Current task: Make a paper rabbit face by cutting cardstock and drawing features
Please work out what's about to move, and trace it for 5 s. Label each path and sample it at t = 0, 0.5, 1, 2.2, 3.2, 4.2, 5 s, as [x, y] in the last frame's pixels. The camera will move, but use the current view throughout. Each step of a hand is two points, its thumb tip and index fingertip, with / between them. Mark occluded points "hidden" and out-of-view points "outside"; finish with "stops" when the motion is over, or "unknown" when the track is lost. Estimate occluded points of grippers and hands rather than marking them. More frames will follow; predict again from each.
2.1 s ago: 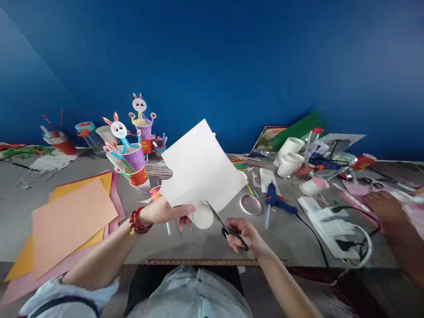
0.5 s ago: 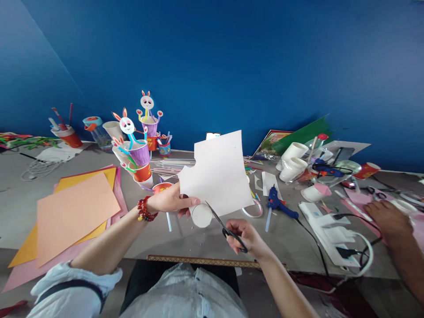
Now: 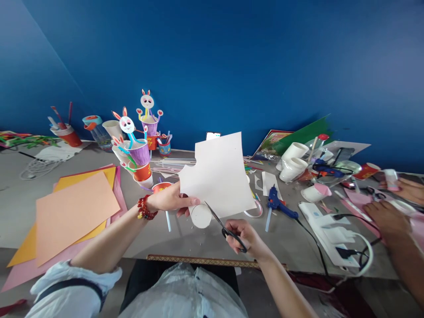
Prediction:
white cardstock sheet: [219, 176] [224, 179] [228, 183] [231, 185] [232, 189] [224, 184] [223, 180]
black-handled scissors: [225, 228] [225, 228] [223, 227] [223, 226] [223, 230] [217, 223] [213, 221]
small white paper circle: [201, 216] [201, 215] [201, 214] [203, 211] [202, 209] [200, 206] [198, 208]
left hand: [201, 203]/[195, 206] [204, 203]/[196, 204] [202, 186]/[196, 191] [205, 181]/[199, 190] [199, 205]/[190, 212] [205, 211]/[204, 210] [194, 210]/[200, 212]
right hand: [226, 240]/[234, 240] [223, 237]/[235, 239] [221, 239]/[232, 237] [222, 234]/[228, 236] [231, 234]/[220, 244] [221, 227]/[217, 240] [215, 232]/[216, 234]

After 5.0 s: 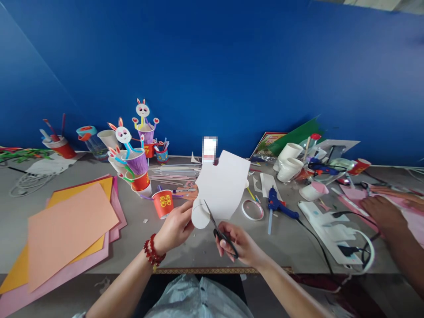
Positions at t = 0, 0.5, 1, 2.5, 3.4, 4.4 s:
white cardstock sheet: [224, 185] [238, 188] [240, 189] [235, 190] [237, 192] [236, 195]
left hand: [196, 218]/[203, 220] [198, 211]/[205, 224] [201, 216]/[206, 231] [201, 206]/[197, 218] [202, 207]/[196, 220] [203, 205]/[187, 217]

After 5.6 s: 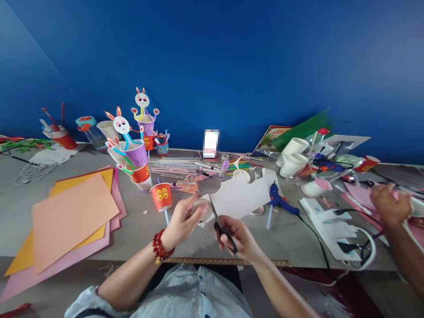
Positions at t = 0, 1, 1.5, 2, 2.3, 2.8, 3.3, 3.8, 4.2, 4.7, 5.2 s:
white cardstock sheet: [238, 197] [235, 201] [233, 205] [231, 207] [232, 207] [225, 210] [221, 209] [221, 212] [222, 212] [222, 215] [220, 217]
left hand: [207, 204]/[207, 203] [208, 203]/[201, 212] [208, 203]/[202, 212] [208, 203]/[203, 212] [208, 202]/[203, 211] [208, 203]/[206, 208] [209, 201]/[206, 207] [208, 205]/[207, 211] stops

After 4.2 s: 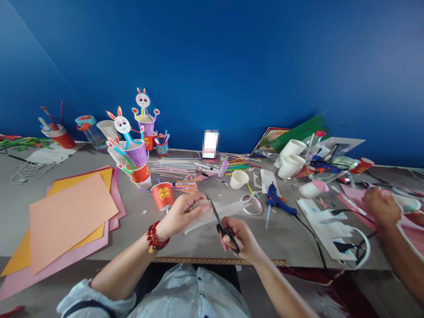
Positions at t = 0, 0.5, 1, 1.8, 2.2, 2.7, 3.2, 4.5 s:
white cardstock sheet: [221, 212] [221, 215] [219, 218] [219, 216] [219, 215] [219, 215] [219, 211] [216, 238]
black-handled scissors: [221, 226] [222, 227] [221, 228] [220, 226] [220, 225] [221, 225] [224, 218] [235, 216]
small white paper circle: [204, 210] [203, 210] [203, 209] [203, 210] [202, 207] [201, 207] [200, 200] [205, 209]
left hand: [209, 204]/[206, 211] [209, 206]/[206, 211] [209, 204]/[204, 212] [207, 204]/[204, 211] [206, 203]/[203, 208] [207, 203]/[204, 208] [205, 196]/[203, 200] [202, 209]/[204, 197]
right hand: [224, 237]/[225, 237] [220, 237]/[225, 238] [223, 239]/[224, 239] [222, 237]/[224, 239] [222, 235]/[225, 237] [220, 234]/[225, 236] [223, 226]/[226, 229] [238, 222]/[243, 221]

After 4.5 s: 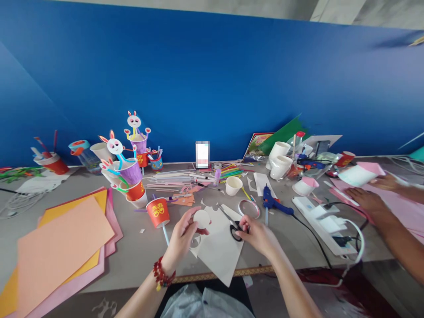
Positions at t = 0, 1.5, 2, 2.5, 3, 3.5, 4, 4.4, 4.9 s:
small white paper circle: [201, 219] [208, 240] [208, 234] [207, 221] [204, 217] [205, 216] [204, 217] [204, 216] [192, 209]
left hand: [199, 220]/[200, 208] [195, 248]/[208, 244] [192, 233]/[187, 208] [196, 217]/[196, 223] [194, 215]/[196, 217] [206, 227]/[205, 207] [202, 228]/[205, 209] [204, 227]/[204, 208] [187, 211]/[201, 210]
right hand: [237, 230]/[241, 227] [220, 243]/[219, 237] [218, 232]/[218, 225] [222, 217]/[217, 219] [209, 215]/[213, 220] [208, 215]/[212, 221] [208, 217]/[212, 224] [211, 216]/[214, 223] [219, 210]/[217, 221]

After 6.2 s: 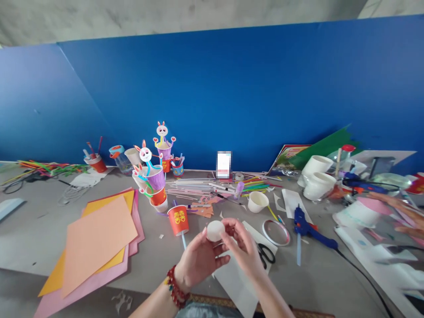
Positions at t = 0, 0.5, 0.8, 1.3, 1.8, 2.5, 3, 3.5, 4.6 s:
small white paper circle: [215, 231] [227, 238] [227, 238] [228, 240] hidden hidden hidden hidden hidden
left hand: [208, 227]/[223, 231] [227, 250]/[225, 228] [227, 247]/[224, 227] [228, 250]/[225, 232] [227, 251]/[227, 236] [225, 249]/[225, 231] [230, 274]/[231, 250] [230, 262]/[232, 241] [231, 262]/[230, 241]
right hand: [223, 232]/[222, 226] [232, 236]/[234, 244] [234, 236]/[235, 244] [235, 238]/[236, 246] [249, 248]/[246, 243] [248, 251]/[244, 245] [248, 250]/[243, 245] [229, 214]/[224, 212] unknown

